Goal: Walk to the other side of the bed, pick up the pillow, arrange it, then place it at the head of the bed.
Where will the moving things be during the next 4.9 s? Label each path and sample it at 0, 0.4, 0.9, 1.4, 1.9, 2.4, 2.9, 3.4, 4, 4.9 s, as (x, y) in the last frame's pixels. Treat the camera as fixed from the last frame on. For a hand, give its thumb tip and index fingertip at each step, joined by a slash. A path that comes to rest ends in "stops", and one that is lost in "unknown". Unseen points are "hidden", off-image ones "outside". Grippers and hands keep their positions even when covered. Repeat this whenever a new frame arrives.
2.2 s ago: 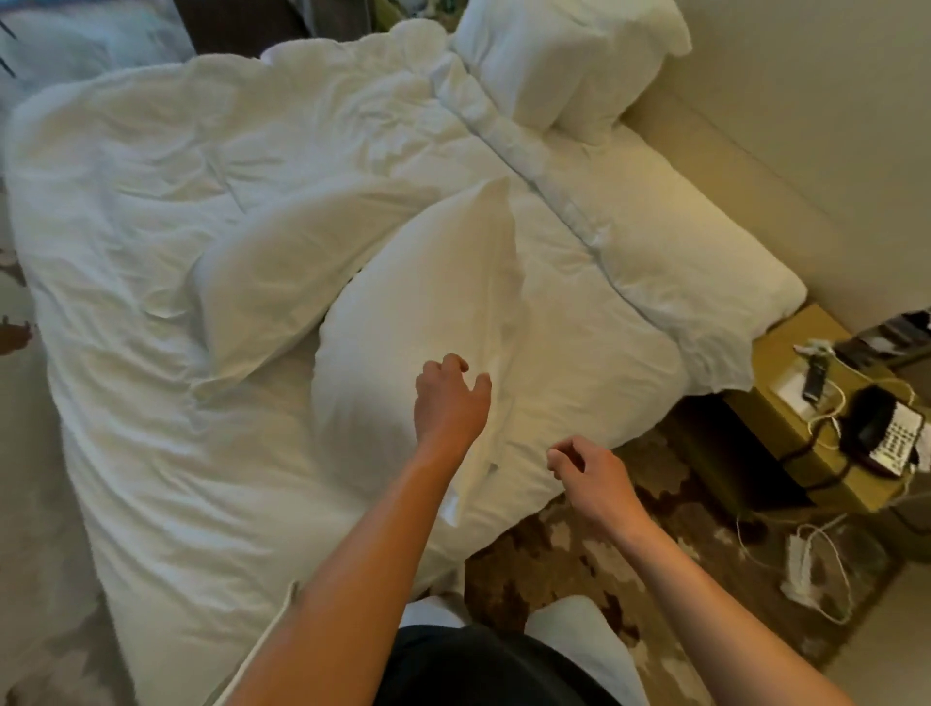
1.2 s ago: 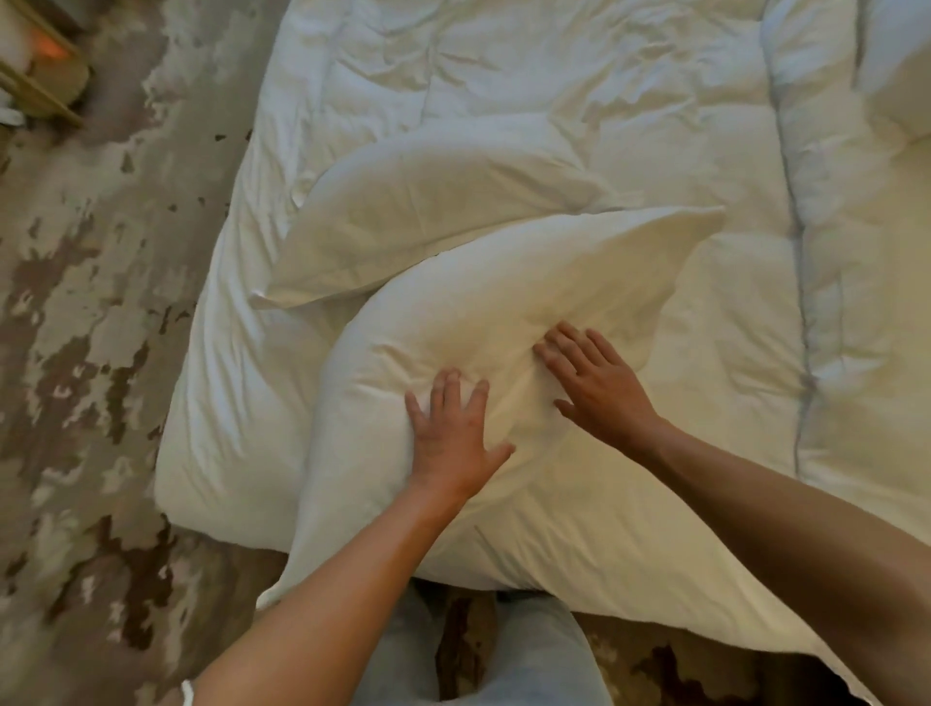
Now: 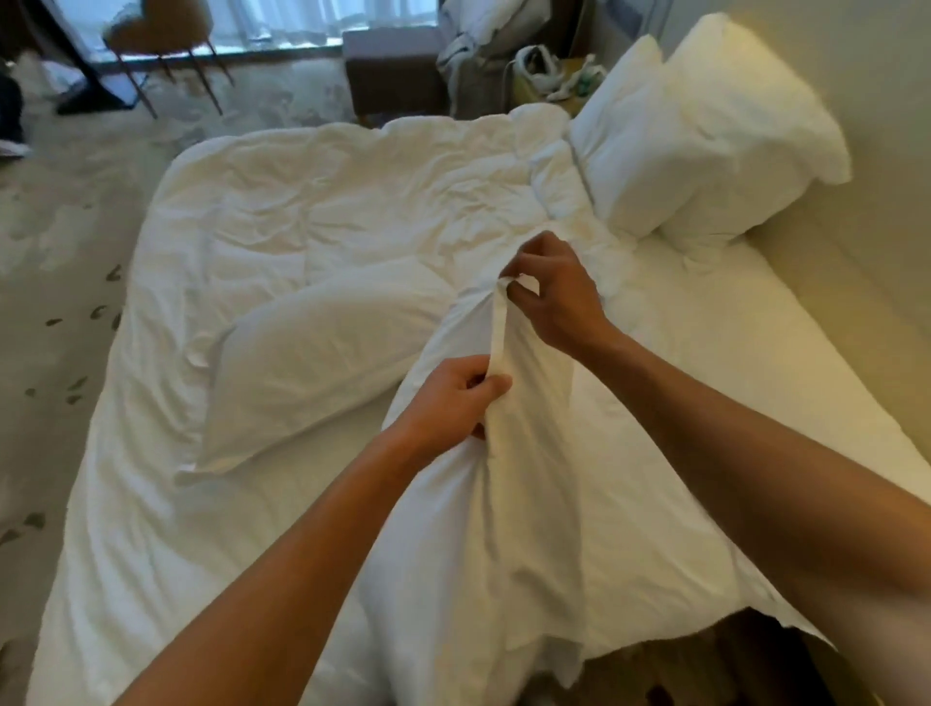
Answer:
large white pillow: (480, 488) (570, 535) (598, 525) (616, 514) (852, 541) (887, 562) (866, 533) (818, 493) (806, 470) (802, 475)
left hand: (504, 375)/(522, 379) (619, 459)/(620, 476) (636, 430)/(665, 379) (638, 385)/(627, 397) (840, 350)/(822, 370) (877, 445)/(862, 459) (819, 428)/(809, 423) (759, 363)/(756, 363) (716, 363)/(709, 365) (698, 364)/(685, 374)
right hand: (505, 286)/(504, 283) (622, 503)/(643, 490) (675, 549)/(679, 551) (749, 504)/(757, 503) outside outside (928, 435)/(929, 453) outside/(926, 432) (930, 398)/(920, 407) (928, 414)/(921, 425)

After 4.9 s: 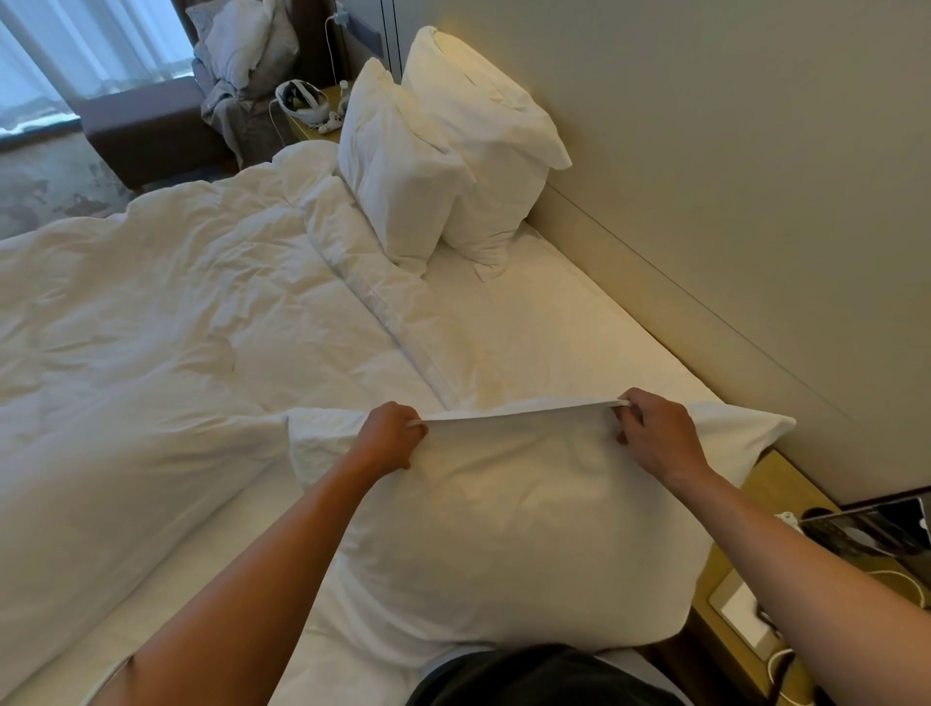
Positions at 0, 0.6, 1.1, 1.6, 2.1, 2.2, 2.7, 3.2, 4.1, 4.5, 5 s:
large white pillow: (524, 524) (521, 500) (584, 339) (654, 294) (620, 333) (619, 316) (627, 319) (613, 336) (620, 319) (616, 321) (619, 307)
left hand: (419, 427)/(413, 440) (402, 369)/(410, 390) (491, 146)/(496, 174) (604, 82)/(607, 105) (583, 128)/(586, 145) (599, 103)/(599, 120) (607, 225)/(595, 202) (598, 259)/(583, 237) (630, 257)/(598, 225) (641, 278)/(606, 238) (673, 284)/(625, 248)
right hand: (626, 411)/(621, 425) (640, 378)/(642, 402) (784, 232)/(773, 267) (848, 175)/(829, 199) (758, 218)/(748, 237) (771, 199)/(757, 216) (726, 236)/(738, 224) (642, 222)/(668, 217) (673, 193)/(678, 189) (681, 247)/(700, 259) (728, 218)/(740, 234)

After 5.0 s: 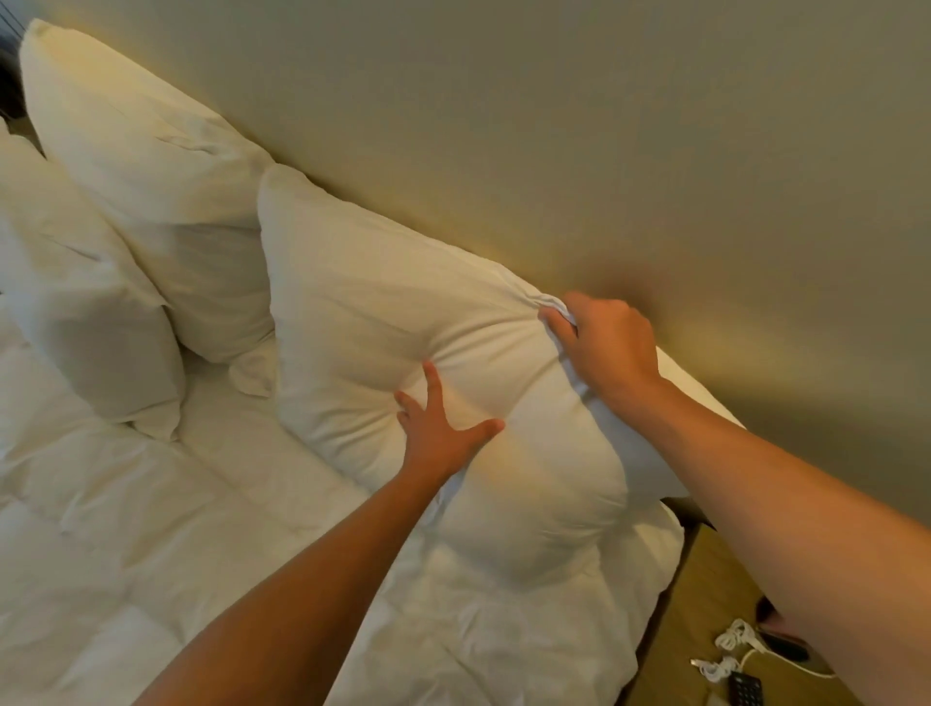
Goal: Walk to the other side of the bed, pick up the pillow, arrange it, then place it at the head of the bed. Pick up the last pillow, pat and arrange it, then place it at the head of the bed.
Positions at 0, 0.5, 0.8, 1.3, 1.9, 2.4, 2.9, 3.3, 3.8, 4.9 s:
left hand: (504, 421)/(422, 365) (482, 467)/(425, 412) (411, 556)/(377, 524) outside unknown
right hand: (551, 308)/(577, 328) (556, 374)/(558, 326) (501, 477)/(507, 409) outside outside outside outside outside outside outside

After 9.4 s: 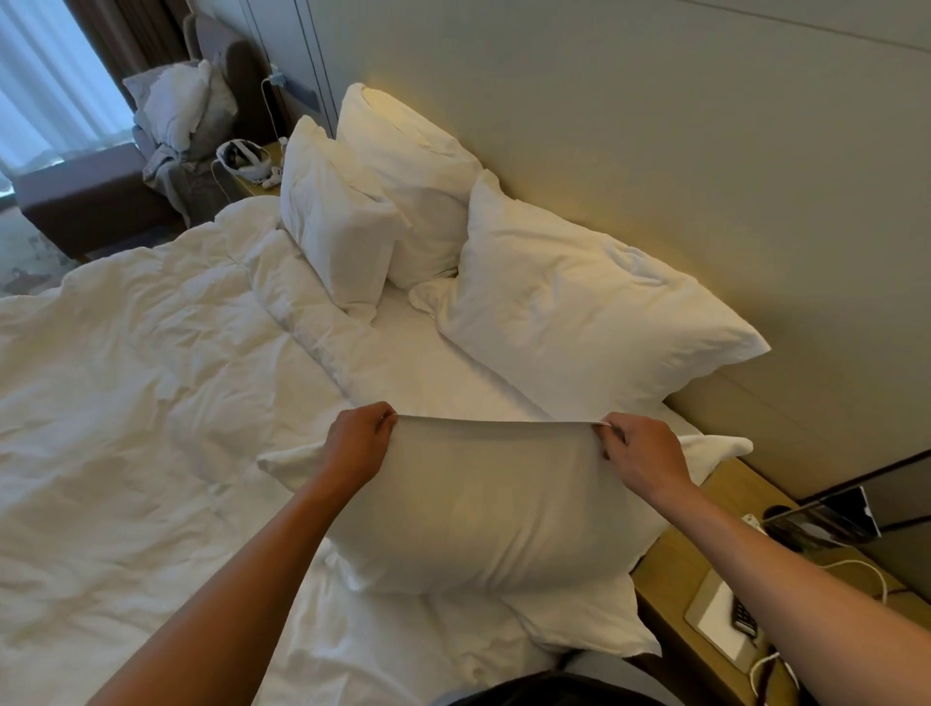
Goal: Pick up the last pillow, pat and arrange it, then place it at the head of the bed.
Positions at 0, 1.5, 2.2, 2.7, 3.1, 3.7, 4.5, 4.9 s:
small white pillow: (495, 498) (497, 335) (471, 343) (460, 363) (479, 340) (517, 339) (484, 342) (499, 336)
left hand: (388, 415)/(391, 429) (435, 218)/(437, 229) (453, 340)/(435, 320) (430, 369)/(409, 355) (460, 341)/(432, 322) (512, 348)/(468, 327) (474, 356)/(428, 337) (494, 342)/(451, 318)
right hand: (600, 423)/(602, 448) (563, 319)/(563, 343) (477, 351)/(501, 318) (464, 339)/(467, 346) (487, 289)/(485, 291) (534, 296)/(537, 305) (466, 306)/(482, 320) (512, 286)/(517, 293)

